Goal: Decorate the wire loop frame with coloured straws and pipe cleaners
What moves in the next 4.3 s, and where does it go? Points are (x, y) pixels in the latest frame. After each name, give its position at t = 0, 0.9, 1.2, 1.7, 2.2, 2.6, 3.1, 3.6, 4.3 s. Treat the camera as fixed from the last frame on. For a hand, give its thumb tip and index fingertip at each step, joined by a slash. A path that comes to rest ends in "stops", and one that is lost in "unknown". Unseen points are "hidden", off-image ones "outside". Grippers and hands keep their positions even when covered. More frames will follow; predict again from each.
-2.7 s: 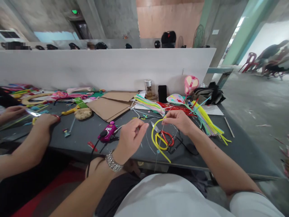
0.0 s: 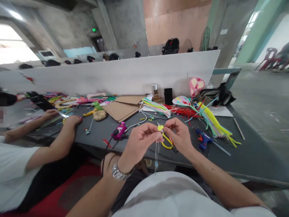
wire loop frame with white stick: (158, 146) (153, 143) (156, 142) (156, 138) (154, 137) (153, 144) (153, 136) (150, 132) (146, 126)
yellow pipe cleaner: (160, 128) (162, 128) (160, 130) (158, 127) (155, 125) (169, 146) (166, 138) (166, 124) (153, 138)
left hand: (163, 133)/(159, 134) (157, 128)/(154, 129) (156, 129)/(153, 127) (151, 127)/(153, 128) (148, 125)/(150, 127) (149, 127)/(150, 128) (152, 127)/(151, 130) (149, 122)/(148, 124) (141, 118)/(143, 119)
right hand: (162, 128)/(164, 128) (158, 128)/(157, 130) (158, 127)/(157, 131) (158, 126)/(158, 128) (156, 124)/(157, 128) (155, 122)/(155, 126) (157, 124)/(157, 126) (156, 122)/(160, 123) (154, 142)/(151, 141)

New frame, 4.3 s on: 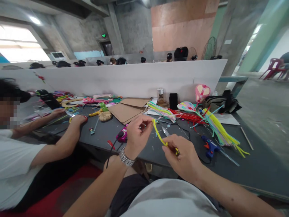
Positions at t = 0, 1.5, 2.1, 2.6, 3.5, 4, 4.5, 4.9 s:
wire loop frame with white stick: (156, 130) (161, 138) (161, 137) (163, 135) hidden hidden (154, 131) (158, 133)
yellow pipe cleaner: (163, 142) (170, 134) (169, 136) (168, 142) hidden hidden (160, 147) (166, 156)
blue hot glue gun: (210, 146) (210, 146) (210, 146) (210, 146) (210, 146) (210, 146) (212, 145) (202, 135)
left hand: (152, 121)/(153, 123) (161, 129)/(162, 130) (161, 128)/(163, 128) (160, 130)/(163, 130) unknown
right hand: (165, 147)/(162, 145) (163, 132)/(164, 136) (162, 133)/(162, 134) (163, 135)/(166, 136) (212, 156)/(210, 158) (215, 146)/(217, 158) (213, 144)/(216, 146) (206, 143)/(201, 140)

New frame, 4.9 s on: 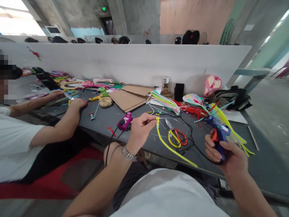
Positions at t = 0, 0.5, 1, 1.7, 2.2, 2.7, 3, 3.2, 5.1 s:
wire loop frame with white stick: (163, 125) (168, 129) (170, 128) (171, 129) (171, 129) (172, 129) (172, 128) (172, 128) (164, 123)
yellow pipe cleaner: (172, 150) (170, 144) (171, 149) (170, 149) (171, 151) (171, 151) (170, 150) stops
blue hot glue gun: (219, 134) (196, 142) (189, 146) (187, 147) (188, 147) (188, 147) (188, 147) (188, 147) (235, 151)
left hand: (158, 121)/(159, 119) (163, 123)/(164, 123) (165, 124)/(166, 123) (164, 125)/(165, 124) (165, 125)/(166, 124) (164, 125)/(166, 124) (164, 125)/(166, 124) (165, 125)/(166, 124) (157, 123)/(157, 120)
right hand: (218, 141)/(212, 137) (185, 149)/(185, 147) (180, 149)/(184, 152) (179, 150)/(184, 154) (179, 149)/(184, 152) (179, 150)/(183, 153) (179, 149)/(184, 153) (179, 150)/(183, 152) (224, 142)/(223, 150)

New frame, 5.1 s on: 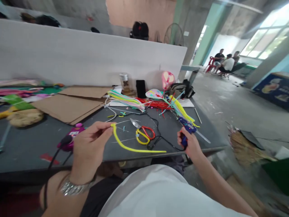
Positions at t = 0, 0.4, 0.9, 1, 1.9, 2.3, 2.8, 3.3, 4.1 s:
wire loop frame with white stick: (123, 125) (126, 127) (119, 133) (118, 133) (124, 131) (124, 131) (107, 127) (98, 126) (105, 127)
yellow pipe cleaner: (133, 150) (136, 151) (132, 150) (145, 158) (170, 113) (170, 100) (137, 94) (121, 93) (131, 98)
blue hot glue gun: (187, 130) (181, 133) (172, 133) stops
red and yellow scissors: (142, 131) (142, 131) (142, 131) (142, 131) (142, 131) (142, 131) (142, 131) (141, 131) (156, 127)
left hand: (114, 127)/(113, 124) (115, 128)/(117, 126) (119, 127)/(119, 128) (118, 127)/(118, 129) (121, 129)/(120, 132) (122, 128)/(121, 132) (100, 118)/(100, 119) (89, 118)/(91, 118) (96, 116)/(97, 118)
right hand: (180, 125)/(180, 132) (182, 133)/(185, 134) (124, 138)/(121, 142) (124, 137)/(120, 142) (108, 119)/(120, 121) (110, 119)/(122, 122) (149, 123)/(151, 125) (148, 135)/(148, 132) (157, 133)/(160, 129)

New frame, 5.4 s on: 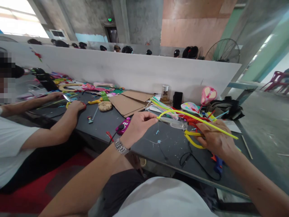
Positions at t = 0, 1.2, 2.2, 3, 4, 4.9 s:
wire loop frame with white stick: (158, 132) (160, 136) (153, 137) (160, 139) (145, 139) (162, 128)
yellow pipe cleaner: (196, 118) (191, 117) (170, 123) stops
red and yellow scissors: (187, 129) (181, 127) (172, 135) (172, 139) stops
left hand: (159, 120)/(159, 121) (161, 122)/(157, 123) (155, 123)/(152, 126) (158, 126)/(157, 127) (140, 103)/(146, 114) (155, 130)/(155, 130)
right hand: (196, 134)/(198, 131) (188, 128)/(191, 130) (175, 139)/(177, 137) (172, 136)/(169, 139) (157, 170)/(154, 175) (169, 152)/(167, 154)

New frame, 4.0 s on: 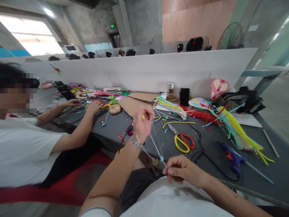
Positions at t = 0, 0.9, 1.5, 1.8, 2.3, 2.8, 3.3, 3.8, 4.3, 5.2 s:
wire loop frame with white stick: (153, 140) (170, 127) (167, 126) (169, 124) (170, 123) (173, 120) (172, 122) (168, 126) (173, 129) (184, 142)
left hand: (144, 104)/(152, 115) (162, 129)/(162, 129) (170, 131)/(168, 131) (167, 134)/(166, 139) (173, 137)/(171, 146) (142, 146)/(139, 151) (161, 151)/(159, 151) (174, 143)/(174, 145) (172, 146)/(170, 151) (176, 157)/(174, 161)
right hand: (167, 170)/(165, 174) (178, 151)/(177, 153) (175, 153)/(175, 156) (175, 151)/(175, 153) (176, 151)/(176, 154) (183, 144)/(183, 148) (179, 147)/(179, 150) (171, 151)/(174, 155) (177, 154)/(178, 153) (191, 127)/(193, 128)

